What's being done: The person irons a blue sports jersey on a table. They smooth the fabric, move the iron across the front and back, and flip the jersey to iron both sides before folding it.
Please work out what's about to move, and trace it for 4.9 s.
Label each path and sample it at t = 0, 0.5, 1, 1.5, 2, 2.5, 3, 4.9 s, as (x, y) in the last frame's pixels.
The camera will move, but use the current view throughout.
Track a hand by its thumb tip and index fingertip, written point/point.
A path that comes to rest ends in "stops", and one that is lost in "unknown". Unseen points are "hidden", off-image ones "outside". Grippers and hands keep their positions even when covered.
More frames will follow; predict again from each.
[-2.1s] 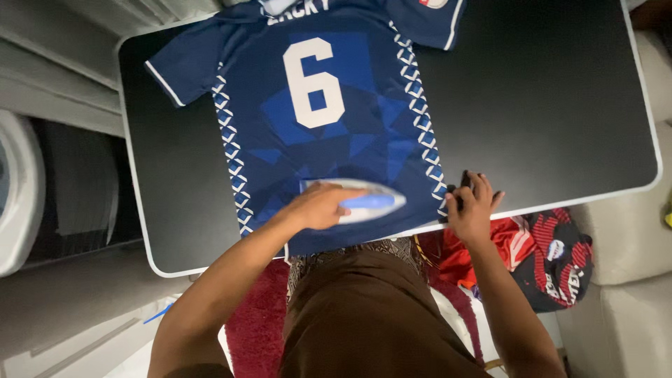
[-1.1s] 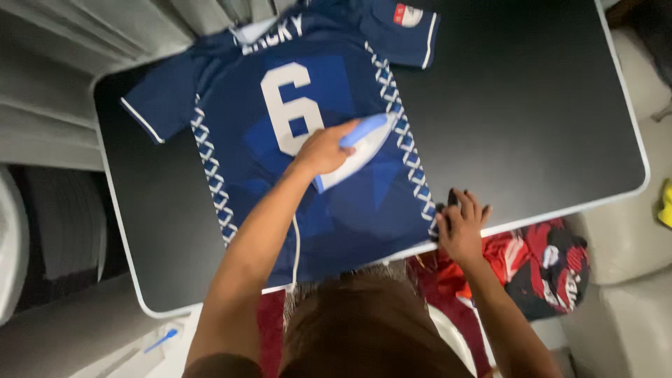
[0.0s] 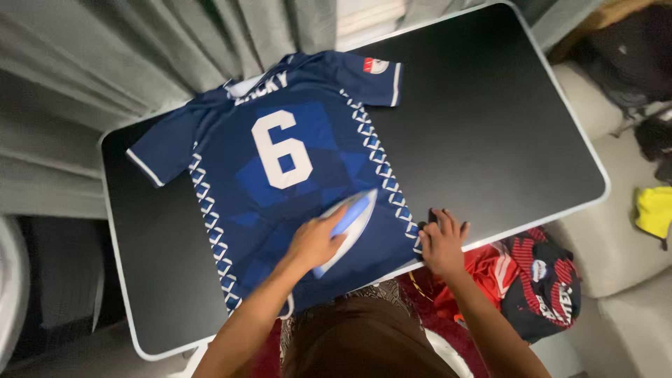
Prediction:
blue and white iron: (344, 228) (317, 257) (306, 262) (233, 271) (257, 241) (210, 238) (213, 266) (183, 206)
left hand: (343, 237)/(346, 203) (306, 269)/(307, 240) (305, 267)/(310, 238) (253, 265)/(226, 260) (280, 230)/(258, 217) (216, 221)/(192, 219) (228, 255)/(208, 243) (215, 242)/(192, 232)
right hand: (421, 231)/(426, 232) (422, 233)/(426, 230) (424, 234)/(428, 229) (422, 234)/(427, 221) (340, 265)/(338, 234) (343, 267)/(341, 236) (344, 271)/(341, 237) unknown

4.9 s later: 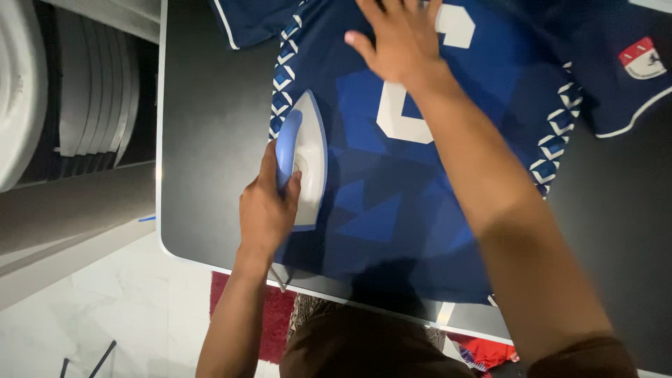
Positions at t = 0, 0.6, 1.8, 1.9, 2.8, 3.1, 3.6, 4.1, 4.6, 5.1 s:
blue and white iron: (300, 163) (307, 224) (183, 193) (181, 191) (182, 180) stops
navy blue number 6 jersey: hidden (418, 114) (425, 139) (425, 139) (428, 143) (441, 143) (423, 172) (421, 178) (413, 169) (408, 175)
left hand: (296, 175)/(272, 141) (299, 225)/(284, 197) (208, 201)/(195, 196) (207, 198)/(192, 192) (298, 160)/(295, 157) (269, 126)/(268, 128) (277, 197)/(279, 198) (289, 202)/(278, 188) (375, 54)/(375, 12) (380, 31)/(381, 13)

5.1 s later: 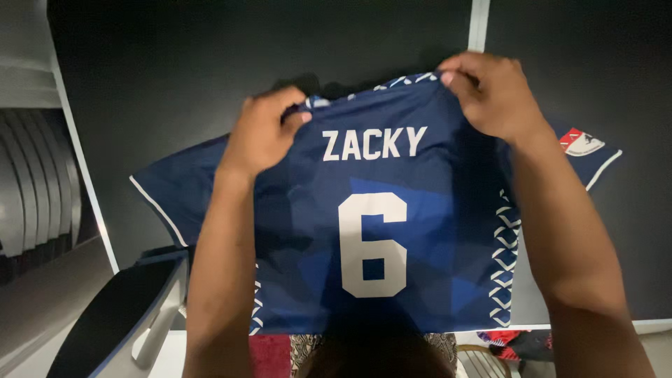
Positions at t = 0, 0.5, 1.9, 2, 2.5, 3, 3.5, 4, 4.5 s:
blue and white iron: (124, 315) (124, 315) (124, 315) (124, 315) (110, 286) (271, 193) (282, 161) (288, 157) (300, 145)
navy blue number 6 jersey: (373, 247) (377, 242) (379, 228) stops
left hand: (312, 117)/(309, 99) (319, 139)/(313, 117) (214, 331)/(149, 350) (199, 330)/(133, 338) (105, 320)/(94, 308) (271, 185)/(253, 174) (282, 147)/(263, 141) (289, 136)/(268, 133) (295, 125)/(273, 130)
right hand: (445, 78)/(442, 70) (428, 118)/(430, 92) (382, 319)/(390, 276) (350, 340)/(340, 297) (291, 351)/(266, 320) (346, 304)/(336, 269) (350, 315)/(338, 279) stops

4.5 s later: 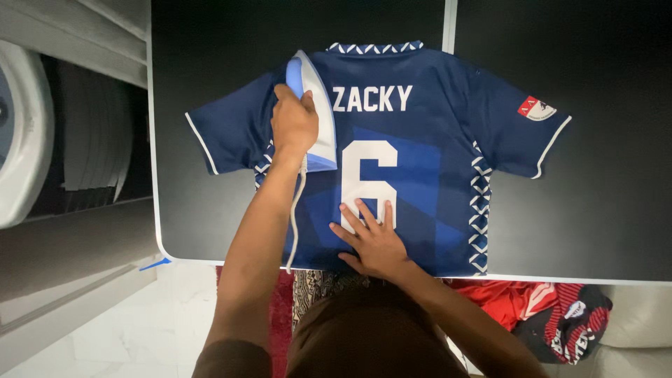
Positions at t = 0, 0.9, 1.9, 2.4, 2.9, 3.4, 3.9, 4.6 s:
blue and white iron: (311, 113) (319, 116) (308, 98) (381, 138) (398, 137) (410, 138) (438, 133) (454, 116)
left hand: (308, 94)/(291, 99) (317, 97)/(299, 102) (312, 73)/(293, 73) (392, 145)/(392, 129) (417, 138)/(413, 117) (428, 132)/(419, 112) (463, 120)/(442, 108) (493, 102)/(468, 99)
right hand: (340, 258)/(333, 226) (340, 258)/(333, 225) (341, 255)/(336, 223) (490, 117)/(508, 94) (507, 111)/(513, 83) (483, 108)/(491, 83) (486, 110)/(490, 83) (488, 109)/(491, 82)

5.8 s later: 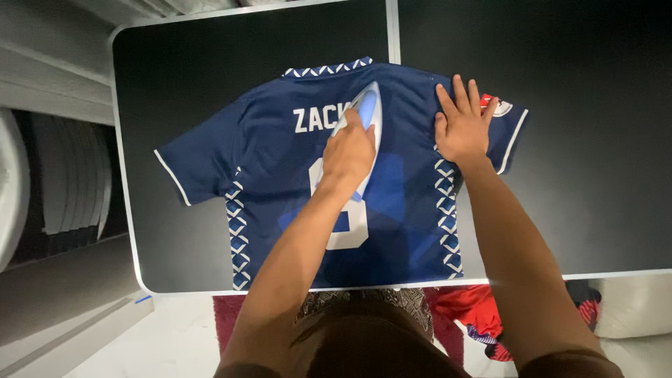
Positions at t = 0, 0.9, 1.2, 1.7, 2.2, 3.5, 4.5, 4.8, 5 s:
blue and white iron: (357, 140) (311, 134) (288, 134) (274, 152) (266, 154) (203, 182) (165, 179) (154, 177) (148, 169)
left hand: (371, 123)/(350, 109) (315, 113)/(295, 111) (285, 115)/(267, 117) (270, 133)/(250, 134) (262, 131)/(243, 135) (201, 178)/(193, 163) (159, 178)/(151, 162) (146, 174)/(134, 160) (137, 163)/(124, 152)
right hand: (439, 116)/(439, 88) (439, 118)/(439, 90) (440, 117)/(440, 89) (440, 116)/(441, 87) (440, 109)/(445, 83) (311, 352)/(287, 311) (405, 241)/(418, 214) stops

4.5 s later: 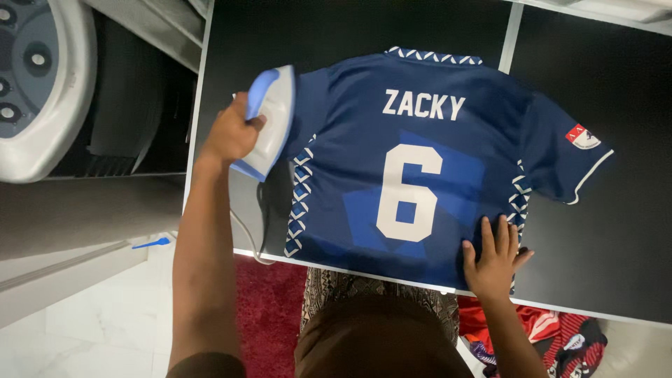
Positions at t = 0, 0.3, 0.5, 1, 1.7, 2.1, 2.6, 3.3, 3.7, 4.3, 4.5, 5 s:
blue and white iron: (265, 122) (250, 118) (245, 109) (250, 92) (538, 168) (544, 151) (568, 154) (559, 141) (385, 136) (386, 113) (386, 104) (419, 123)
left hand: (262, 118)/(256, 102) (246, 112)/(236, 97) (240, 100)/(228, 87) (249, 89)/(242, 80) (553, 167)/(541, 147) (575, 156)/(557, 128) (597, 161)/(579, 137) (561, 140)/(553, 114) (391, 129)/(386, 120) (389, 110)/(380, 102) (391, 107)/(380, 99) (426, 131)/(412, 114)
right hand: (466, 244)/(485, 221) (466, 242)/(485, 220) (466, 241)/(487, 219) (525, 227)/(545, 209) (582, 191)/(602, 169) (573, 192)/(599, 165) (596, 192)/(627, 170) (598, 188)/(637, 170) (599, 183)/(641, 163) (586, 193)/(617, 177) (587, 196)/(618, 183) (587, 196)/(621, 184)

